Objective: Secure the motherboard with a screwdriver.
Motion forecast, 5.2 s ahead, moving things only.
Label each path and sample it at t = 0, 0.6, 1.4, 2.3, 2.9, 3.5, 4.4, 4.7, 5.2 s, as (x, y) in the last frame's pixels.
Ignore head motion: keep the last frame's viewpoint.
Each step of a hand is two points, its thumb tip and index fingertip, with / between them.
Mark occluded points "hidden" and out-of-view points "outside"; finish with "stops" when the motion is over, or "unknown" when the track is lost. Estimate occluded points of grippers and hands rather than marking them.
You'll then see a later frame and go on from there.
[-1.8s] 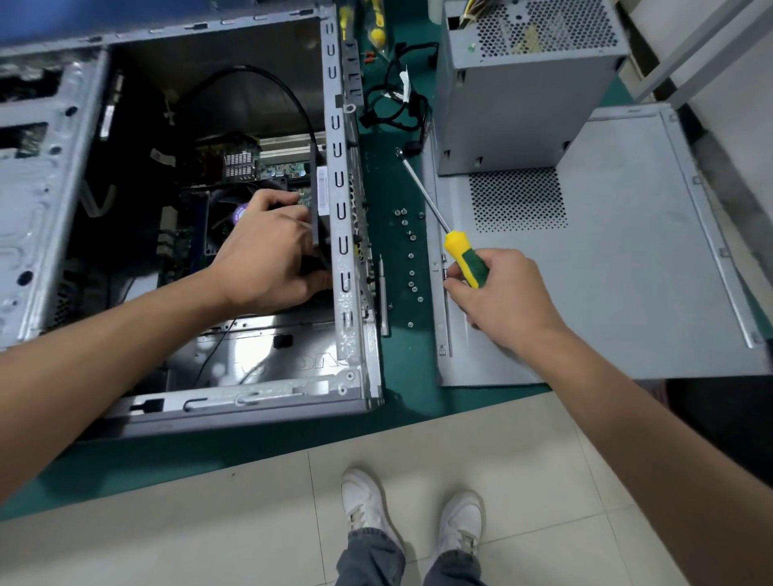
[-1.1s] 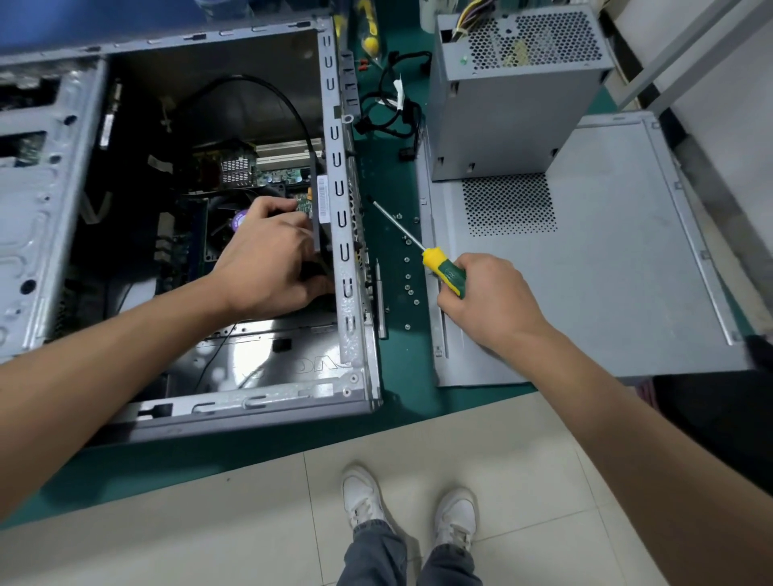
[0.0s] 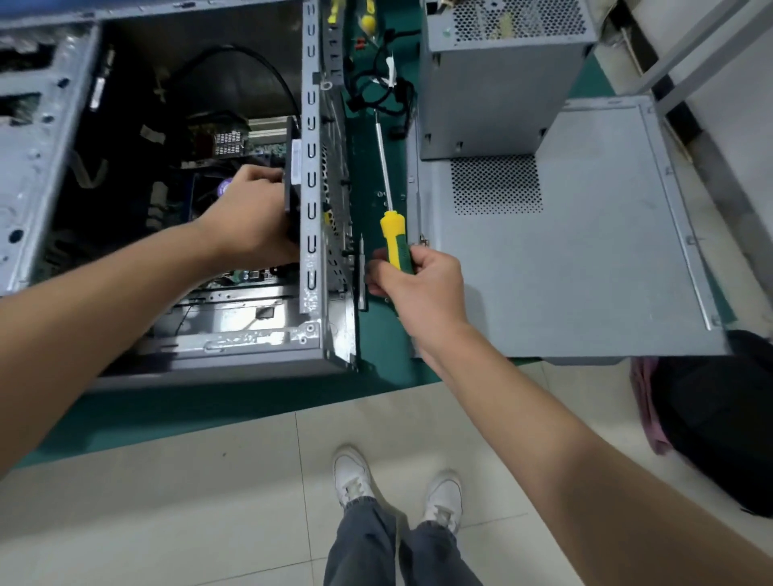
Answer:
yellow and green screwdriver: (391, 220) (373, 224) (371, 230) (458, 252) (453, 267) (453, 269) (452, 270) (450, 267) (451, 254)
right hand: (369, 270)/(372, 270) (353, 253)/(352, 267) (355, 278)/(349, 280) (486, 228)/(479, 246) (477, 244)/(477, 265) (478, 245)/(479, 268) (474, 246)/(474, 265) (473, 270)/(472, 261) (495, 247)/(492, 241)

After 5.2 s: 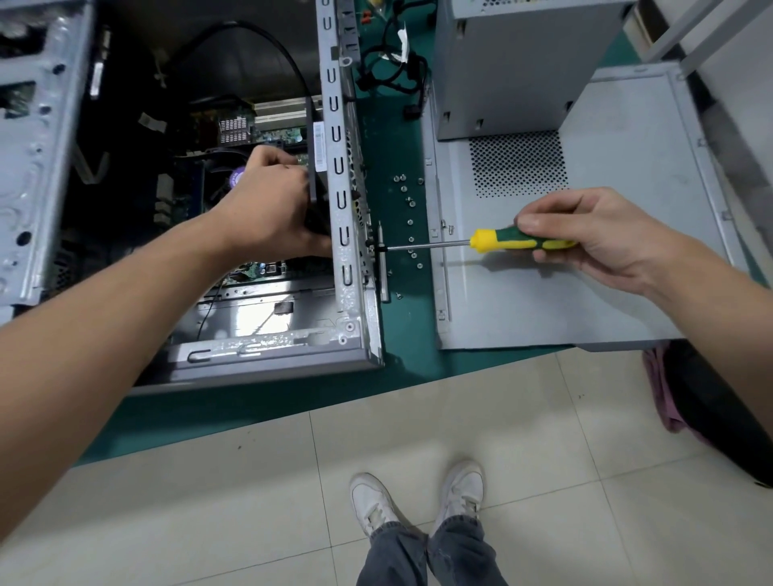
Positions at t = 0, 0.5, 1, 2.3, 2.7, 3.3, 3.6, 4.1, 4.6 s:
right hand: (528, 231)/(523, 225) (531, 226)/(534, 216) (526, 207)/(534, 217) (531, 200)/(530, 227) (535, 225)/(530, 225) (532, 204)/(531, 227) (527, 214)/(526, 236) (533, 228)/(543, 221) (527, 216)/(529, 244)

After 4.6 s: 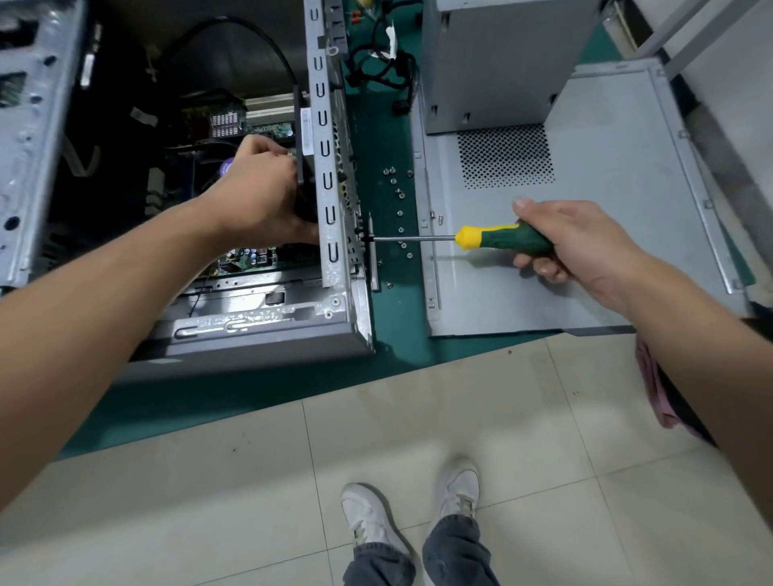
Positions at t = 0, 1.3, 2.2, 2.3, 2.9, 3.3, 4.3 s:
left hand: (336, 219)/(315, 216) (323, 225)/(310, 211) (331, 230)/(314, 213) (332, 228)/(314, 213) (332, 225)/(314, 214) (337, 219)/(312, 212) (333, 238)/(322, 222)
right hand: (514, 204)/(517, 231) (521, 210)/(531, 211) (516, 203)/(515, 231) (519, 208)/(513, 228) (516, 225)/(527, 217) (518, 216)/(525, 214) (514, 219)/(507, 257)

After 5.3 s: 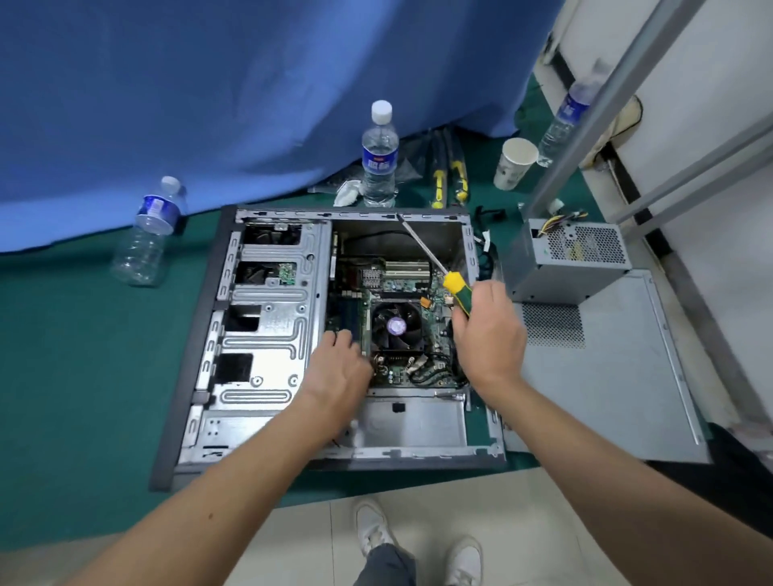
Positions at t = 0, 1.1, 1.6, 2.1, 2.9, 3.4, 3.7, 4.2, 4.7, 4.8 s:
yellow and green screwdriver: (452, 279) (455, 292) (452, 291) (452, 293) (525, 339) (498, 362) (503, 361) (526, 295) (453, 289) (443, 287)
left hand: (357, 381)/(352, 363) (352, 370)/(357, 367) (352, 373)/(366, 341) (334, 337)/(306, 277) (323, 340)/(308, 284) (324, 340)/(308, 282) (324, 339)/(309, 282) (328, 340)/(307, 283) (368, 321)/(359, 278) (400, 320)/(404, 295)
right hand: (454, 310)/(471, 306) (455, 310)/(470, 307) (453, 315)/(470, 306) (454, 317)/(470, 306) (513, 359)/(522, 364) (485, 380)/(493, 387) (497, 372)/(499, 381) (489, 307)/(496, 310) (419, 303)/(421, 318) (411, 300)/(412, 320)

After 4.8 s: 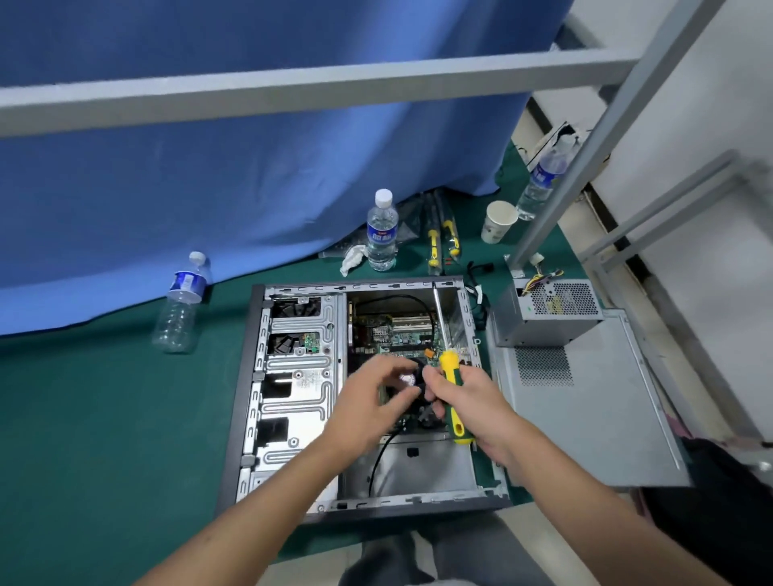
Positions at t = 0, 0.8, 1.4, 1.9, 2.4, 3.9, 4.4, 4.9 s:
yellow and green screwdriver: (448, 358) (464, 366) (475, 369) (457, 378) (461, 331) (455, 279) (453, 285) (452, 287)
small silver screw: hidden (387, 348) (385, 353) (375, 378) (404, 379) hidden hidden hidden
left hand: (415, 387)/(416, 365) (389, 357)/(391, 346) (378, 360)/(384, 352) (371, 376)/(376, 369) (403, 384)/(401, 383) (434, 323)/(438, 321) (433, 323)/(439, 325) (432, 326)/(428, 323)
right hand: (423, 369)/(425, 387) (451, 375)/(471, 378) (481, 375)/(498, 377) (483, 393)/(465, 369) (483, 306)/(484, 282) (457, 262)/(442, 253) (453, 273)/(438, 266) (452, 277)/(436, 268)

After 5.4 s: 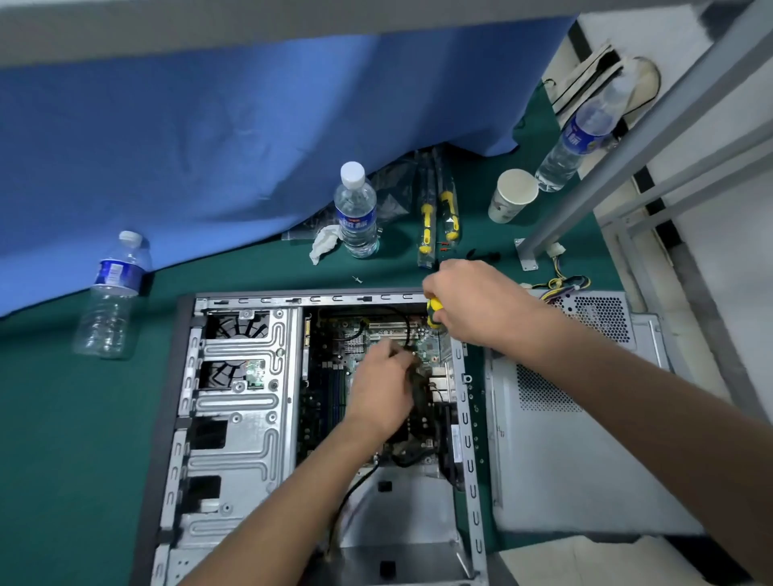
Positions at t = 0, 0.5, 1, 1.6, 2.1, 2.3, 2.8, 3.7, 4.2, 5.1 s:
yellow and green screwdriver: (434, 317) (426, 331) (433, 327) (432, 328) (431, 330) (431, 330) hidden hidden hidden (431, 331)
left hand: (401, 376)/(413, 358) (285, 395)/(275, 355) stops
right hand: (438, 308)/(441, 305) (424, 309)/(446, 317) (437, 300)/(431, 299) (429, 308)/(431, 295) (429, 321)/(422, 303) (432, 315)/(431, 303) (418, 310)/(435, 298) (421, 315)/(428, 297) (434, 318)/(416, 303) (430, 315)/(428, 297)

